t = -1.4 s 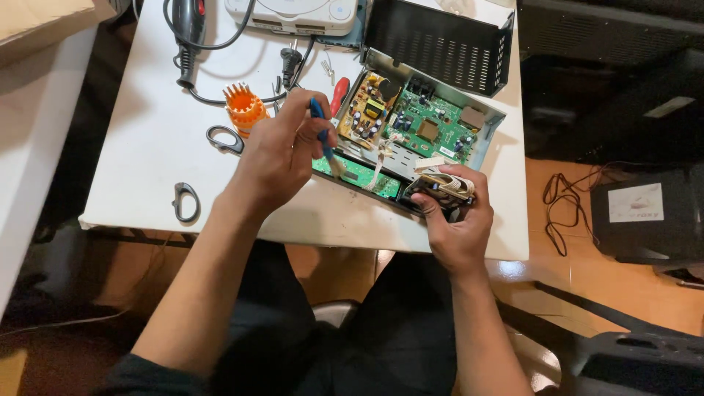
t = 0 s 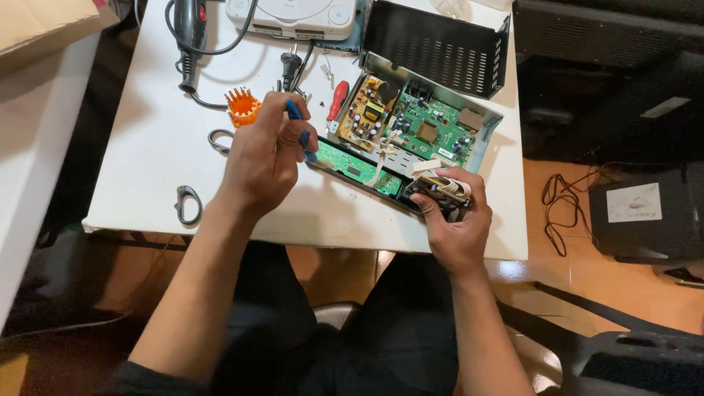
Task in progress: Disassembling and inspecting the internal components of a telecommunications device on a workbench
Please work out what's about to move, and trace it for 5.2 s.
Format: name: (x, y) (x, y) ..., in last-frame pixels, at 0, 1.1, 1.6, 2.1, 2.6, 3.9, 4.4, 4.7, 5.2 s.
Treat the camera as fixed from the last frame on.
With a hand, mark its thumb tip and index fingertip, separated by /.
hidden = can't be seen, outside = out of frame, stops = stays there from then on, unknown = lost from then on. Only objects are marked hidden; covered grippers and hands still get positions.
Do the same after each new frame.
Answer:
blue-handled cleaning brush: (303, 134) (306, 109) (305, 116) (314, 141) (325, 170) (338, 136) (334, 143) (334, 145) (329, 139)
left hand: (297, 121)/(304, 121) (312, 113)/(313, 105) (316, 119)/(315, 117) (304, 139)/(304, 137) (318, 181)/(327, 181) (331, 171)/(335, 145) (326, 169)/(331, 143) (319, 175)/(324, 155) (314, 173)/(323, 152)
right hand: (413, 191)/(442, 167) (411, 195)/(445, 168) (411, 192)/(446, 165) (409, 195)/(460, 163) (403, 212)/(475, 186) (398, 212)/(462, 173) (420, 200)/(476, 187) (343, 223)/(338, 197) (334, 220)/(322, 184)

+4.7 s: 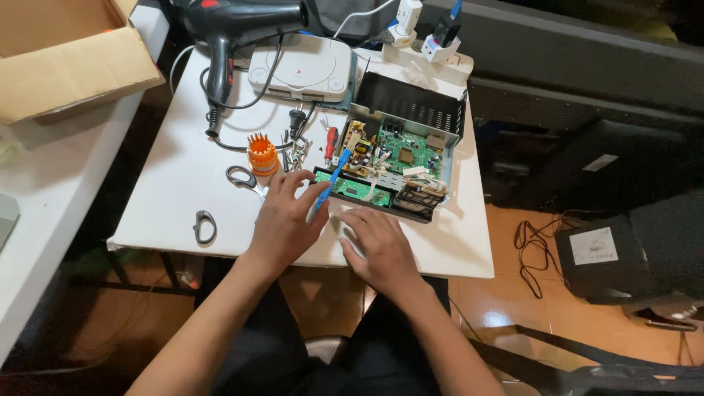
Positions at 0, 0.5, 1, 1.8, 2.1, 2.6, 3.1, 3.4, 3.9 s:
blue-handled cleaning brush: (334, 176) (330, 173) (336, 174) (338, 172) (330, 177) (327, 184) stops
left hand: (322, 200)/(327, 183) (316, 200)/(324, 183) (327, 207)/(337, 197) (321, 204)/(330, 196) (312, 196)/(321, 181) (320, 203)/(329, 185) stops
right hand: (340, 240)/(337, 218) (332, 237)/(324, 207) (346, 217)/(342, 193) (341, 223)/(336, 194) (333, 218)/(328, 190) (333, 220)/(332, 193) (342, 213)/(335, 194) (340, 218)/(333, 204) (354, 234)/(342, 219)

